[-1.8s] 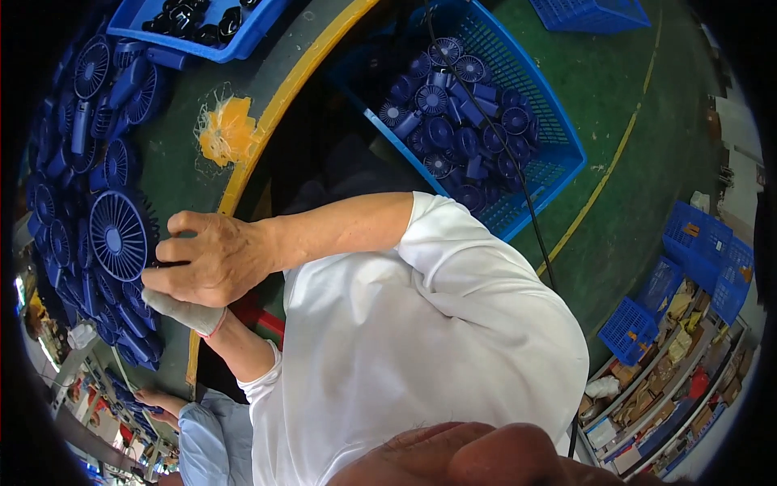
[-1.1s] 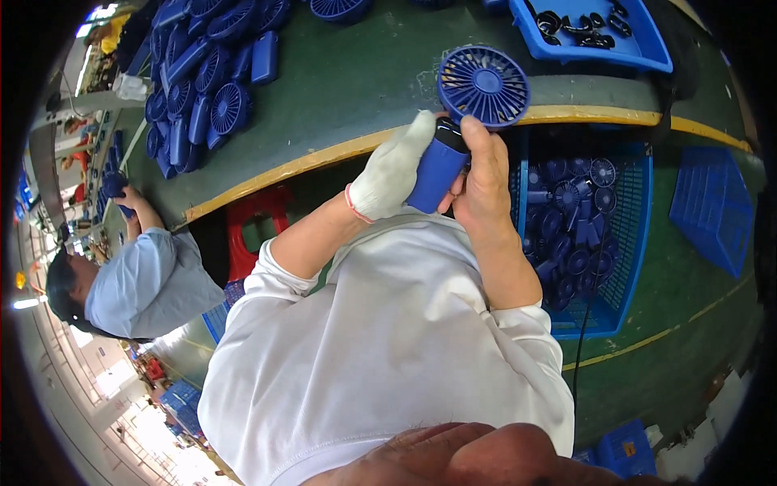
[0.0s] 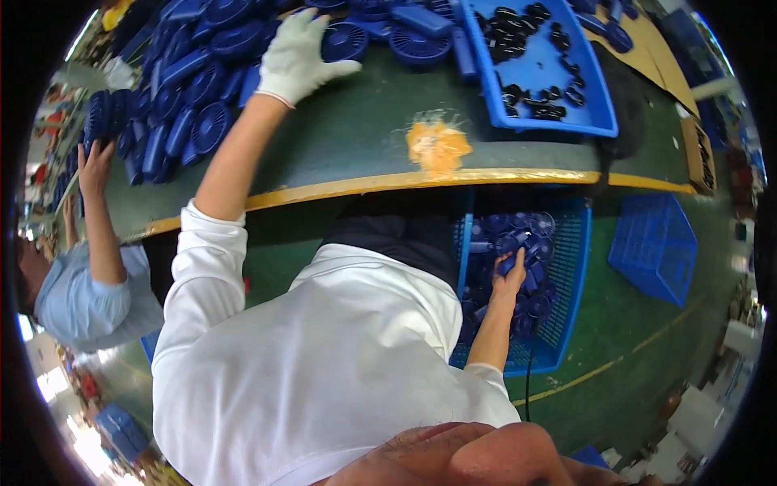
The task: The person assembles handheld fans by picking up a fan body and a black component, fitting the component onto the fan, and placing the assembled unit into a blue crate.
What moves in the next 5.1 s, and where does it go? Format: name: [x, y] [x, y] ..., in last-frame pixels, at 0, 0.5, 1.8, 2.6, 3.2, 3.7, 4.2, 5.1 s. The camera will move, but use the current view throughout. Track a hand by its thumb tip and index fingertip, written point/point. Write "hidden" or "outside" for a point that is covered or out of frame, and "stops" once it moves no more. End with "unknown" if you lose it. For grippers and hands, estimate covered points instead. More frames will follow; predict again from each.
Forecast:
blue handheld fan: [336, 43] [400, 118] [322, 101] [343, 164] [443, 213] [468, 230] [511, 246] hidden
blue handheld fan: hidden hidden hidden hidden [261, 130] [261, 130] [261, 130] [384, 118]
black plastic clip: hidden hidden [405, 174] [378, 208] [426, 222] [456, 232] hidden hidden
left hand: [347, 59]/[323, 13] [390, 129]/[376, 101] [307, 124]/[342, 115] [354, 190]/[355, 186] [410, 196]/[422, 244] [441, 248]/[439, 212] [352, 223]/[337, 175] [372, 140]/[351, 116]
right hand: [520, 248]/[514, 250] [565, 151]/[538, 148] [384, 194]/[410, 155] [364, 226]/[379, 202] [421, 219]/[419, 201] [463, 255]/[446, 200] [519, 232]/[504, 233] [564, 89]/[572, 80]

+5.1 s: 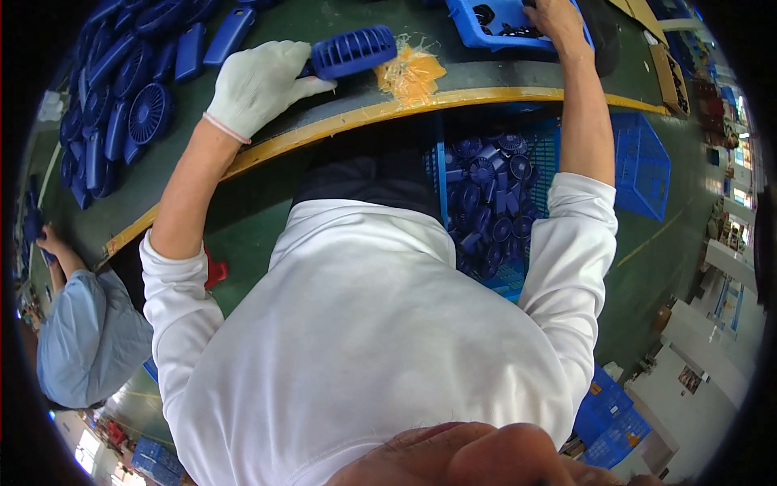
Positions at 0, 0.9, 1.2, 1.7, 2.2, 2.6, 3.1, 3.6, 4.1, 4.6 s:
blue handheld fan: [333, 57] [305, 58] [351, 78] [380, 103] [433, 156] [508, 158] hidden hidden hidden hidden
blue handheld fan: hidden hidden hidden hidden hidden outside [292, 12] [332, 62] [301, 38] [368, 72]
black plastic clip: [529, 6] [368, 127] [340, 120] [375, 121] hidden hidden hidden hidden hidden hidden
black plastic clip: hidden hidden hidden hidden hidden hidden hidden outside [418, 101] [359, 116]
left hand: [323, 84]/[295, 64] [317, 95]/[332, 92] [369, 128]/[349, 120] [351, 95]/[380, 148] [401, 187]/[397, 178] [303, 44]/[276, 22] [298, 31]/[259, 33] [326, 90]/[293, 73] [313, 72]/[321, 72] [385, 126]/[365, 116]
right hand: [522, 6]/outside [373, 141]/[374, 114] [363, 125]/[358, 129] [402, 98]/[357, 121] [413, 171]/[409, 155] [517, 157]/[507, 156] [533, 34]/[526, 38] outside [422, 111]/[434, 83] [377, 116]/[376, 116]

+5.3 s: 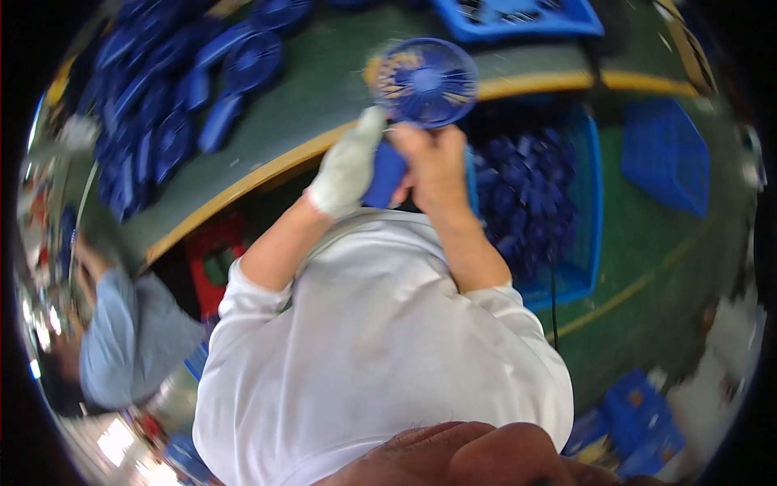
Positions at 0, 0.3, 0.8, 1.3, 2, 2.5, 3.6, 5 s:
blue handheld fan: [412, 112] [470, 163] hidden hidden hidden hidden hidden hidden
blue handheld fan: [240, 83] [240, 83] [240, 83] [269, 87] [301, 105] [247, 78] [391, 96] hidden
blue handheld fan: [263, 21] [263, 21] [263, 21] [263, 21] [263, 21] [263, 21] [263, 21] [284, 109]
black plastic clip: hidden hidden hidden hidden outside [382, 82] [386, 105] hidden
left hand: [366, 110]/[403, 154] [429, 190]/[426, 177] [292, 105]/[267, 86] [269, 96]/[241, 103] [297, 134]/[265, 130] [264, 109]/[272, 96] [352, 85]/[396, 136] [275, 124]/[254, 102]
right hand: [394, 131]/[386, 131] [449, 173]/[443, 164] [526, 147]/[521, 148] outside outside [386, 88]/[390, 63] [414, 84]/[380, 114] [479, 71]/[485, 72]

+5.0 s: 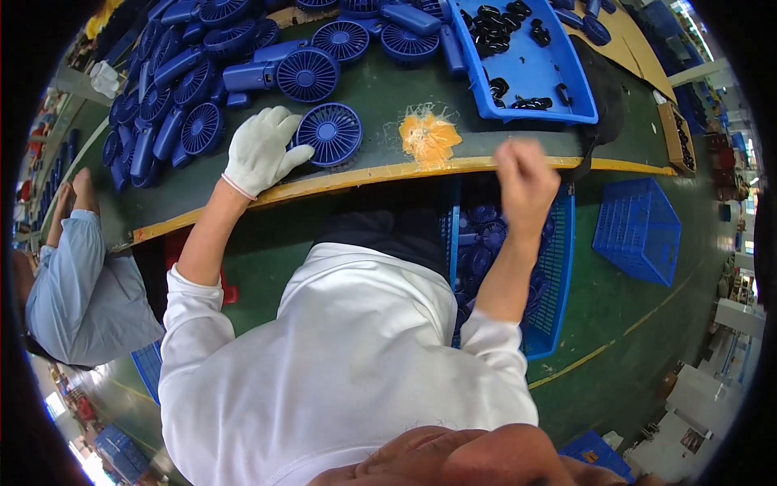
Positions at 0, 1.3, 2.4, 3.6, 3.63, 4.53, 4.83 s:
blue handheld fan: [316, 137] [300, 95] [379, 150] hidden hidden hidden hidden
blue handheld fan: [287, 75] [287, 75] [287, 75] [287, 75] [287, 75] [319, 124] [323, 135]
black plastic clip: hidden [405, 139] [353, 185] hidden hidden hidden hidden
left hand: [309, 150]/[296, 122] [286, 129]/[280, 147] [370, 193]/[369, 185] [385, 209]/[399, 186] [365, 171]/[374, 145] [322, 144]/[297, 123] [330, 156]/[308, 132]
right hand: [496, 150]/[500, 152] [402, 171]/[408, 134] [400, 183]/[380, 182] [488, 307]/[486, 306] [486, 298]/[482, 297] [505, 83]/[505, 71] [530, 68]/[537, 56]

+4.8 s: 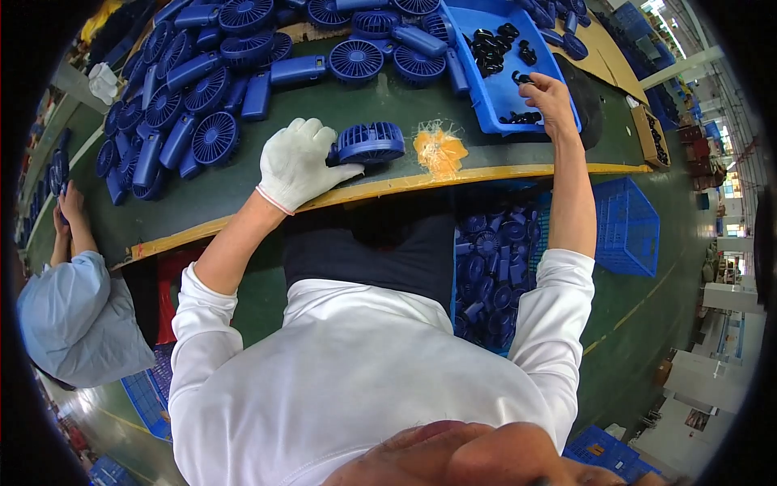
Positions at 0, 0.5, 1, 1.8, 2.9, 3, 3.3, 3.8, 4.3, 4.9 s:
blue handheld fan: [352, 146] [351, 149] [350, 154] [352, 160] [312, 117] [312, 116] [305, 120] [328, 132] [302, 120] [340, 154]
black plastic clip: [522, 79] [521, 75] [522, 74] [524, 73] [485, 273] [490, 271] hidden hidden hidden hidden
black plastic clip: hidden hidden hidden hidden hidden hidden hidden hidden [498, 67] [374, 187]
left hand: [347, 169]/[327, 145] [343, 172]/[326, 148] [346, 174]/[325, 153] [339, 175]/[324, 156] [338, 155]/[333, 132] [337, 154]/[332, 131] [341, 156]/[334, 134] [360, 169]/[353, 151] [347, 157]/[340, 134] [365, 186]/[367, 175]
right hand: [520, 87]/[525, 75] [523, 82]/[522, 69] [533, 78]/[532, 80] [519, 76]/[525, 62] [480, 266]/[476, 266] [489, 264]/[486, 266] [533, 198]/[525, 199] [498, 173]/[501, 175] [499, 77]/[502, 63] [376, 193]/[384, 185]

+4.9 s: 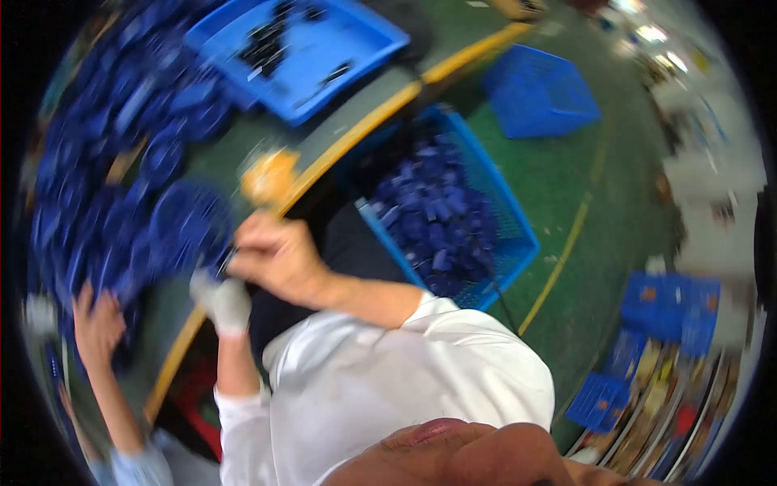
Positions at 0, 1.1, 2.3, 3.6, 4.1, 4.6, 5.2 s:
blue handheld fan: [200, 243] [274, 212] hidden hidden hidden hidden hidden
blue handheld fan: hidden [186, 245] [217, 228] [213, 214] [281, 206] [423, 237] hidden
blue handheld fan: hidden [148, 216] [148, 216] [148, 216] [148, 216] [148, 216] [181, 208]
black plastic clip: [229, 259] [268, 238] hidden hidden hidden hidden hidden
black plastic clip: hidden hidden hidden [219, 232] [285, 221] hidden hidden
left hand: [232, 256]/[231, 242] [252, 227]/[287, 236] [227, 248]/[199, 242] [236, 223]/[250, 236] [257, 211]/[301, 233] [189, 237]/[170, 225] [180, 219]/[163, 219]
right hand: [235, 263]/[236, 251] [274, 230]/[270, 242] [301, 74]/[299, 66] [263, 225]/[265, 213] [291, 204]/[280, 221] [420, 253]/[423, 247] [307, 74]/[309, 63]

